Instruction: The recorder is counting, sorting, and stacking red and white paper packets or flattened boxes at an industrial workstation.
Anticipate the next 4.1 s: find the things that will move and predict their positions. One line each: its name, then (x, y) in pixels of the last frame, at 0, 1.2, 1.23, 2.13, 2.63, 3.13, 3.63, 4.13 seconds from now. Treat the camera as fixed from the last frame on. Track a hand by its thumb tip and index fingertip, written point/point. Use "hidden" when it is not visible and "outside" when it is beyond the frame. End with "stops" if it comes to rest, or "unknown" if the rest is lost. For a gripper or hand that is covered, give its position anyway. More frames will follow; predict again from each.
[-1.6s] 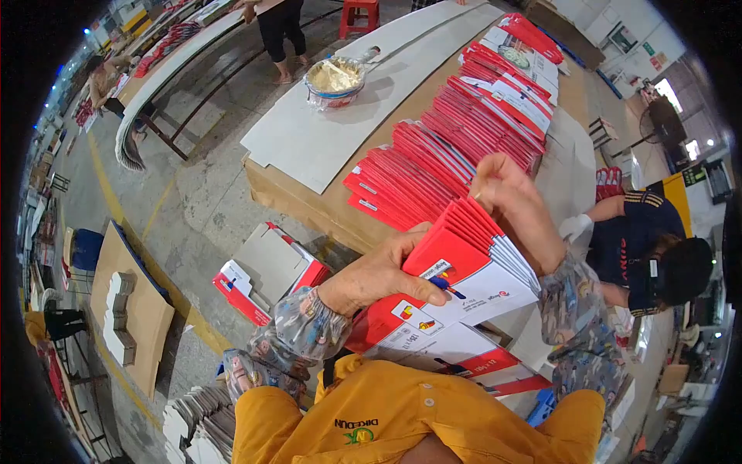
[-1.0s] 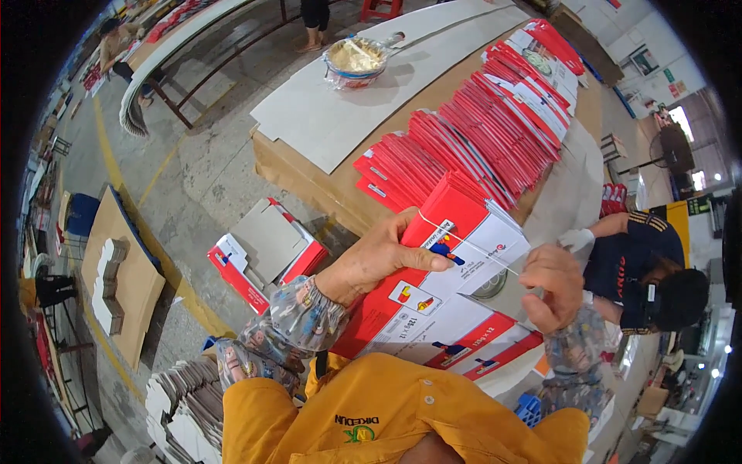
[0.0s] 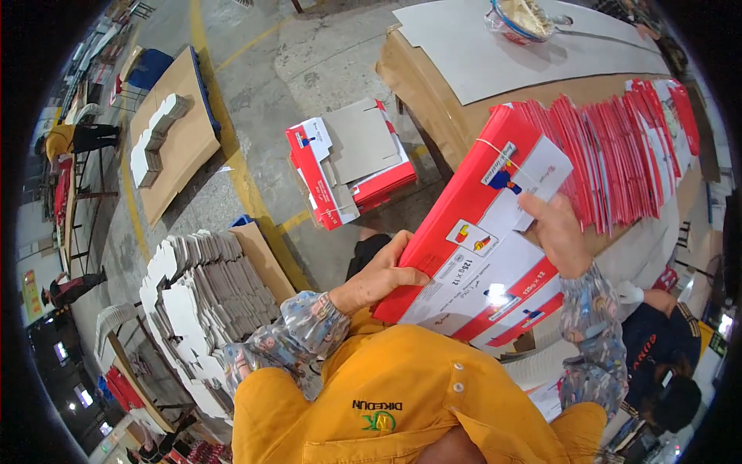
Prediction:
banded bundle of red and white flattened boxes: (475, 244) (361, 164) (363, 158) (361, 197) (331, 113) (335, 107) (363, 170) (353, 171)
white rubber band: (501, 157) (390, 76) (403, 85) (465, 170) (425, 91) (394, 21) (380, 102) (359, 112)
left hand: (429, 279)/(431, 247) (334, 200)/(326, 180) (335, 202)/(327, 181) (322, 216)/(320, 197) (321, 120)/(320, 115) (312, 145)/(290, 116) (320, 197)/(321, 193) (323, 200)/(323, 202)
right hand: (523, 195)/(510, 183) (434, 201)/(465, 172) (418, 200)/(441, 162) (390, 199)/(378, 182) (375, 80)/(371, 98) (376, 96)/(391, 79) (409, 148)/(408, 138) (387, 142)/(389, 136)

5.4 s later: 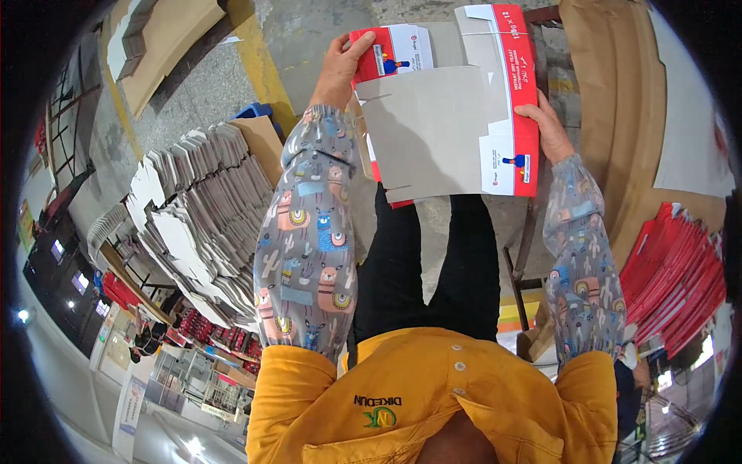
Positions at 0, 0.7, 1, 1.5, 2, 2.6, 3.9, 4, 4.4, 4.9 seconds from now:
banded bundle of red and white flattened boxes: (450, 122) (448, 119) (445, 123) (453, 115) (485, 132) (571, 145) stops
stack of red and white flattened boxes: hidden hidden hidden hidden hidden hidden (682, 252) (682, 265) (684, 283) (681, 282)
left hand: (369, 36)/(351, 36) (354, 37)/(347, 36) (358, 35)/(353, 34) (353, 31)/(353, 29) (321, 24)/(313, 22) (462, 96)/(449, 65) (686, 260)/(686, 223) (685, 270)/(686, 236) (686, 285)/(690, 261) (691, 271)/(689, 257)
right hand: (520, 105)/(517, 85) (518, 104)/(515, 86) (520, 105)/(516, 87) (509, 106)/(504, 87) (498, 106)/(534, 84) (677, 338)/(674, 342) (687, 300)/(690, 296) (689, 300)/(687, 295) (696, 333)/(695, 335) (670, 280)/(682, 274)

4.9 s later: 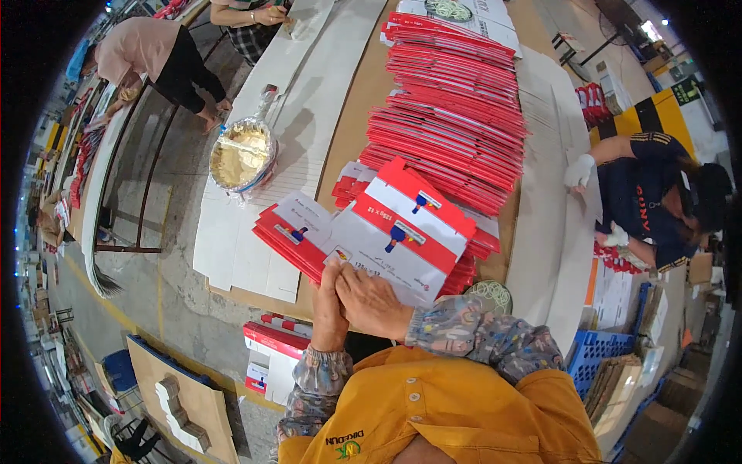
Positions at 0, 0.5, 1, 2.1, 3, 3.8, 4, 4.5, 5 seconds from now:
stack of red and white flattened boxes: (373, 246) (371, 252) (372, 253) (366, 259) (372, 255) (365, 262) (360, 271) (298, 337) (306, 324)
left hand: (336, 264)/(336, 256) (338, 279)/(328, 263) (341, 278)/(330, 262) (332, 277)/(320, 261) (333, 279)/(320, 261) (317, 274)/(317, 258) (329, 281)/(322, 267) (297, 376)/(263, 342) (312, 348)/(301, 331)
right hand: (345, 296)/(343, 273) (458, 162)/(470, 126) (473, 133)/(473, 120) (379, 268)/(376, 238) (471, 140)/(473, 136) (363, 291)/(351, 269) (351, 312)/(341, 288) (312, 343)/(298, 274) (310, 360)/(317, 319)

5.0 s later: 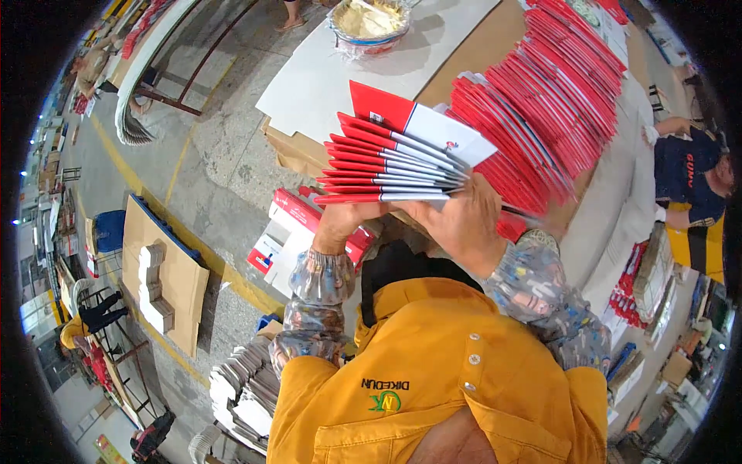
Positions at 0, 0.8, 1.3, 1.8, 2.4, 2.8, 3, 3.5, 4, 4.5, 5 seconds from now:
stack of red and white flattened boxes: (406, 168) (429, 184) (434, 193) (431, 191) (454, 237) (454, 299) (469, 318) (455, 362) (454, 349) (451, 343) (446, 308)
left hand: (386, 206)/(384, 183) (401, 210)/(394, 151) (404, 204)/(392, 146) (403, 215)/(391, 163) (422, 227)/(421, 197) (441, 296)/(445, 266) (459, 327)/(457, 296) (459, 359)/(448, 335) (462, 352)/(447, 331) (439, 360)/(428, 340) (428, 309)/(410, 283)
right hand: (401, 203)/(434, 158) (427, 210)/(458, 153) (441, 211)/(441, 183) (420, 207)/(445, 177) (443, 229)/(473, 206) (461, 290)/(488, 264) (507, 359)/(583, 329) (500, 342)/(499, 341) (508, 309)/(496, 306) (527, 431)/(549, 393) (482, 372)/(509, 351)

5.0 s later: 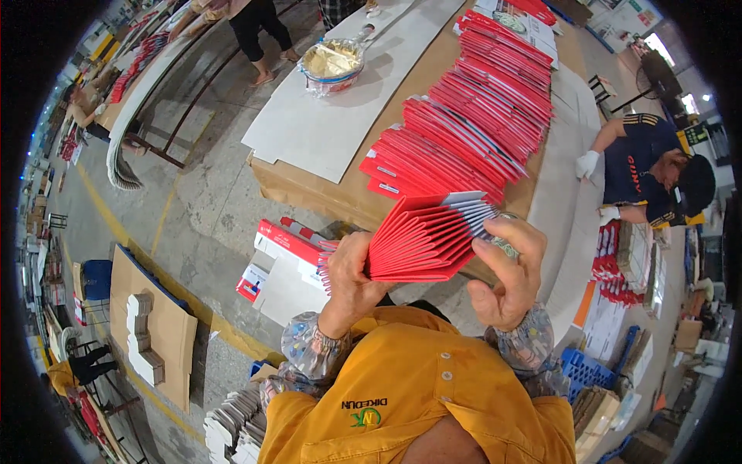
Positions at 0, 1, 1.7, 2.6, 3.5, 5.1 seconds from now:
stack of red and white flattened boxes: (417, 241) (400, 212) (411, 217) (406, 218) (398, 238) (347, 159)
single red and white flattened box: hidden hidden hidden hidden (433, 202) (525, 84)
left hand: (407, 266)/(386, 241) (382, 229)/(369, 206) (396, 232)/(380, 208) (395, 234)/(387, 207) (390, 252)/(381, 227) (320, 186)/(301, 160)
right hand: (465, 283)/(478, 243) (449, 244)/(458, 204) (461, 241)/(467, 200) (454, 220)/(456, 176) (460, 185)/(445, 168) (639, 102)/(627, 94)

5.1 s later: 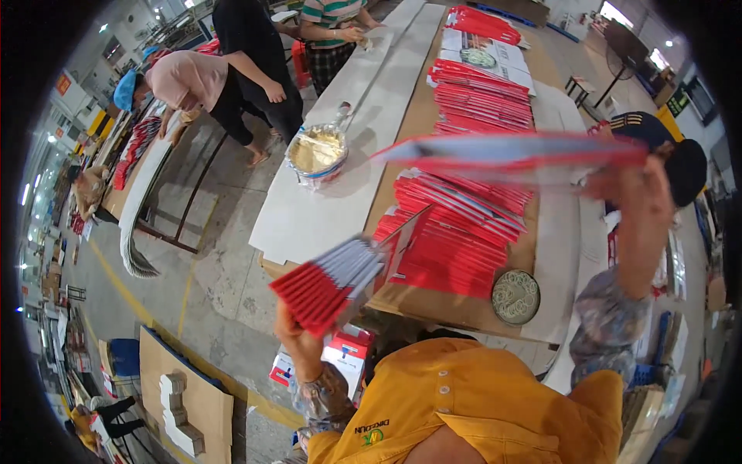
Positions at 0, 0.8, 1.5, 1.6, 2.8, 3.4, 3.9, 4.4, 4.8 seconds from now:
stack of red and white flattened boxes: (348, 278) (364, 285) (389, 278) (386, 284) (394, 311) (375, 324) (389, 343) (396, 346) (418, 337)
single red and white flattened box: (510, 157) (500, 131) stops
white rubber band: hidden hidden hidden hidden hidden hidden hidden (514, 292) (527, 264)
left hand: (328, 309)/(305, 287) (331, 318)/(307, 300) (361, 281)/(335, 252) (344, 275)/(340, 253) (359, 268)/(362, 264) (297, 294)/(295, 283) (344, 341)/(300, 311) (364, 352)/(315, 316) (399, 359)/(383, 326)
right hand: (635, 171)/(621, 160) (415, 132)/(419, 122) (368, 275)/(378, 249) (366, 266)/(375, 247) (370, 287)/(387, 272) (530, 241)/(532, 235) (511, 296)/(515, 294) (515, 292)/(516, 293) (531, 270)/(533, 270)

